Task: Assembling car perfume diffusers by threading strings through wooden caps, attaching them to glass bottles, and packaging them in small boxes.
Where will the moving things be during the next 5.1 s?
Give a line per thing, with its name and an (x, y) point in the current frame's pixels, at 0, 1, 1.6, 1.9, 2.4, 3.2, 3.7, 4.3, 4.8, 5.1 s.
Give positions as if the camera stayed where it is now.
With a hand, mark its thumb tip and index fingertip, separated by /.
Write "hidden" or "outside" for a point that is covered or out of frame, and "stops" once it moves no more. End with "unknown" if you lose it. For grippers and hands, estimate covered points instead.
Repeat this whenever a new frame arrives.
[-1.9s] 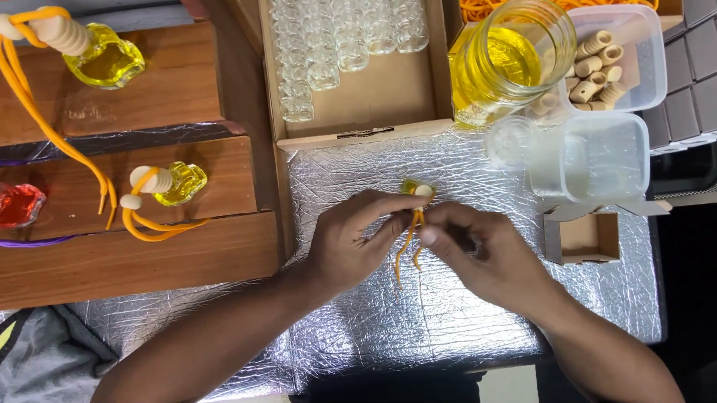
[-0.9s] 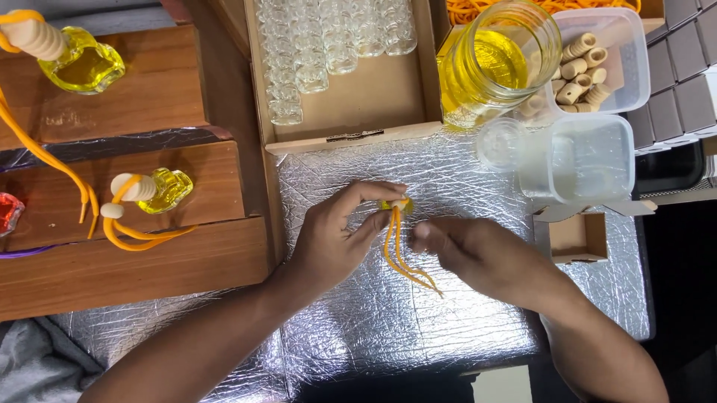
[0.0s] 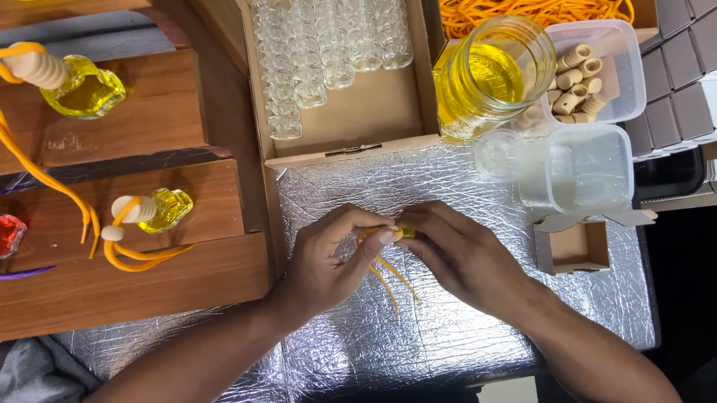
small yellow diffuser bottle with wooden cap and orange cord: (399, 233) (397, 225) (399, 226) (397, 224) (396, 222) (397, 220) stops
left hand: (385, 238)/(394, 228) (370, 222)/(374, 218) (383, 233)/(387, 225) (371, 227)/(375, 219) (377, 227)/(388, 211) (377, 232)/(388, 214) (376, 232)/(387, 216) (376, 231)/(386, 219) (377, 228)/(388, 227) (374, 222)/(384, 227)
right hand: (402, 239)/(390, 223) (413, 231)/(399, 217) (411, 231)/(397, 213) (408, 231)/(398, 196) (407, 227)/(399, 212) (409, 224)/(404, 212) (406, 226)/(401, 216) (403, 222)/(393, 205) stops

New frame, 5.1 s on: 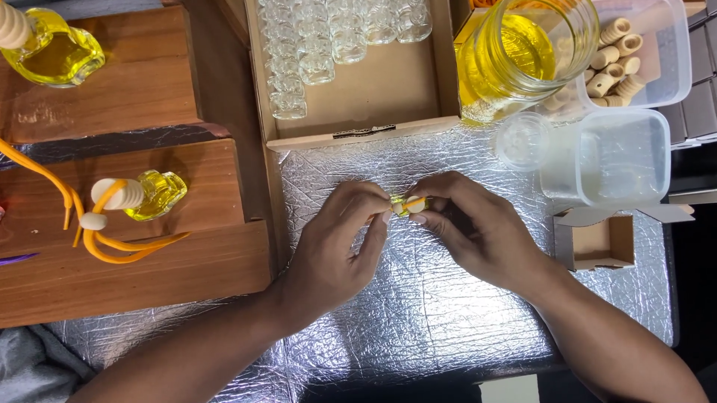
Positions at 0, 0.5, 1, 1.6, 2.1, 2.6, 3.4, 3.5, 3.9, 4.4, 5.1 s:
small yellow diffuser bottle with wooden cap and orange cord: (408, 205) (406, 213) (408, 213) (410, 209) (437, 177) (432, 180) (405, 202) (402, 205) (405, 206) (419, 196) (414, 198)
left hand: (385, 211)/(396, 217) (386, 229)/(391, 238) (387, 227)/(396, 235) (384, 215)/(398, 209) (408, 264)/(425, 263) (380, 224)/(391, 186) (381, 217)/(394, 186) (387, 220)/(397, 196) (392, 226)/(394, 199) (388, 231)/(408, 219) (413, 265)/(421, 276)
right hand: (418, 211)/(406, 191) (416, 220)/(404, 201) (417, 219)/(407, 197) (419, 212)/(413, 190) (444, 189)/(456, 155) (439, 193)/(452, 160) (417, 219)/(408, 186) (416, 219)/(400, 193) (411, 227)/(407, 176) (433, 211)/(435, 165) (444, 268)/(477, 207)

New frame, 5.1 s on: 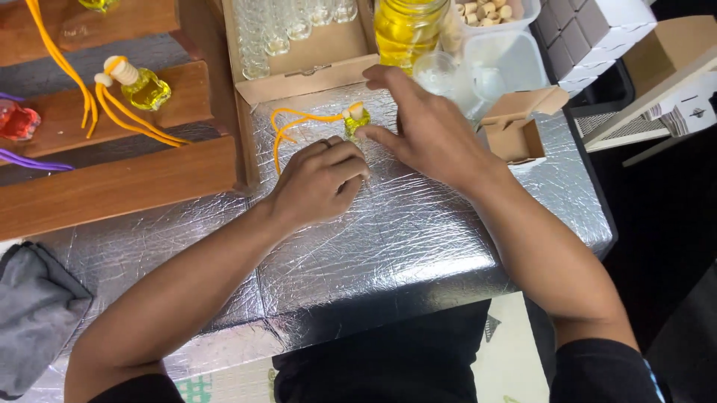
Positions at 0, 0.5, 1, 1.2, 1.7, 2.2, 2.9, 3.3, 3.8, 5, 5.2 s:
small yellow diffuser bottle with wooden cap and orange cord: (357, 121) (357, 121) (357, 121) (357, 121) (354, 125) (367, 204) (368, 143) (358, 147) (351, 150) (359, 139) (359, 139)
small white cardboard box with flap lid: (512, 142) (512, 142) (404, 192) (374, 195) (362, 198) (354, 131) (369, 159) (369, 156) (372, 159) (372, 150) (371, 146)
left hand: (359, 170)/(367, 177) (367, 182)/(374, 191) (396, 230)/(374, 165) (356, 218)/(340, 184) (342, 219)/(325, 172) (345, 157)/(321, 121) (362, 180)/(337, 148) (351, 184)/(330, 167) (349, 185)/(329, 160) (340, 169)/(341, 121) (341, 168)/(347, 121)
right hand: (361, 131)/(372, 78) (522, 184)/(524, 151) (421, 217)/(407, 203) (403, 211)/(387, 195) (357, 129)/(346, 109) (374, 205)/(363, 192) (370, 149)/(374, 132) (368, 163)/(370, 145) (360, 177)/(351, 149) (360, 163)/(358, 155) (361, 161)/(355, 151)

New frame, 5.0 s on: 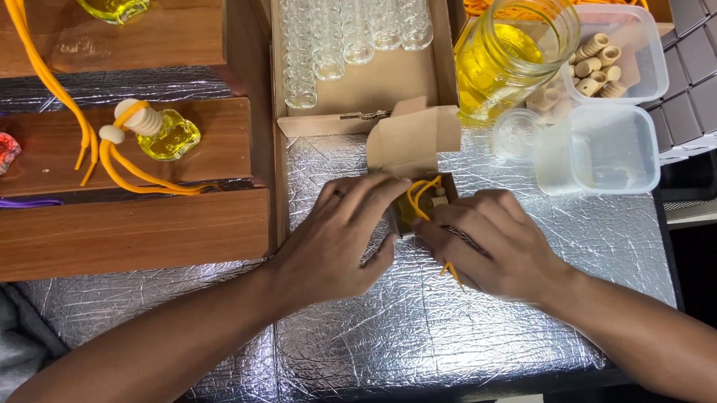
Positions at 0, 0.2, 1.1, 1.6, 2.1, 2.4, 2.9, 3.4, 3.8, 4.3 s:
left hand: (392, 236)/(406, 179) (394, 236)/(421, 190) (409, 237)/(404, 195) (404, 233)/(401, 197) (405, 229)/(406, 199) (399, 230)/(404, 208) (401, 232)/(405, 208) (392, 236)/(415, 202) stops
right hand: (420, 236)/(423, 231) (422, 234)/(419, 224) (434, 232)/(419, 221) (419, 248)/(413, 212) (436, 238)/(431, 228) (447, 235)/(435, 212) (464, 237)/(445, 214) (475, 227)/(448, 207) (461, 214)/(459, 193) (451, 230)/(465, 209)

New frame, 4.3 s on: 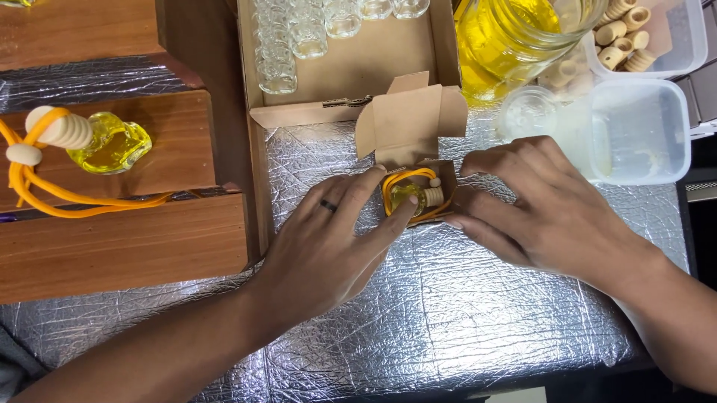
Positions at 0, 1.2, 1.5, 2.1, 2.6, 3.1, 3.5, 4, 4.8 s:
small yellow diffuser bottle with wooden cap and orange cord: (413, 198) (383, 183) stops
small white cardboard box with flap lid: (419, 194) (409, 189) (404, 187) (401, 181) (401, 182) (402, 173) stops
left hand: (385, 233)/(409, 198) (387, 231)/(368, 188) (380, 221)/(370, 194) (367, 219)/(339, 178) (369, 212)/(356, 183) (368, 210)/(361, 151) (369, 208)/(364, 172) (369, 206)/(363, 161) (366, 207)/(355, 148)
right hand: (450, 229)/(466, 204) (452, 228)/(441, 175) (443, 229)/(437, 180) (439, 214)/(479, 146) (439, 222)/(448, 161) (439, 219)/(457, 145) (438, 219)/(456, 150) (437, 221)/(453, 158) (438, 217)/(451, 160)

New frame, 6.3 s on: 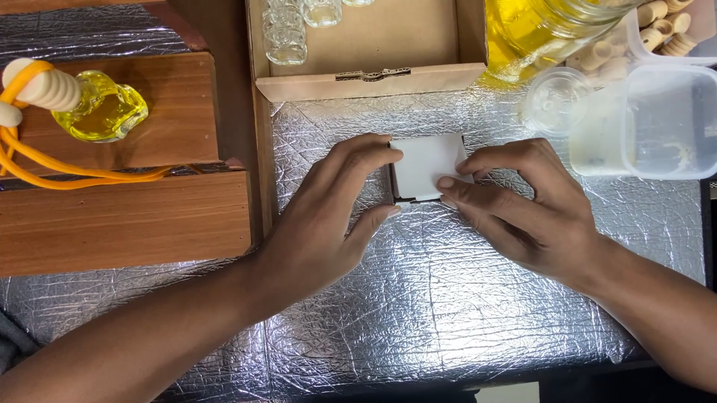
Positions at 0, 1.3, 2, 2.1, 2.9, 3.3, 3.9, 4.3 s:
small white cardboard box with flap lid: (428, 169) (428, 168) (413, 180) (415, 182) (422, 194) (434, 175) (427, 186) (425, 201)
left hand: (394, 208)/(398, 156) (396, 214)/(397, 158) (349, 210)/(393, 164) (363, 206)/(392, 149) (402, 218)/(376, 158) (407, 216)/(374, 164) (401, 213)/(386, 178) (389, 192)/(376, 202)
right hand: (449, 201)/(445, 186) (441, 209)/(447, 197) (432, 231)/(429, 171) (433, 234)/(440, 159) (447, 226)/(446, 161) (464, 188)/(476, 142) (469, 186)/(468, 145) (464, 196)/(463, 168)

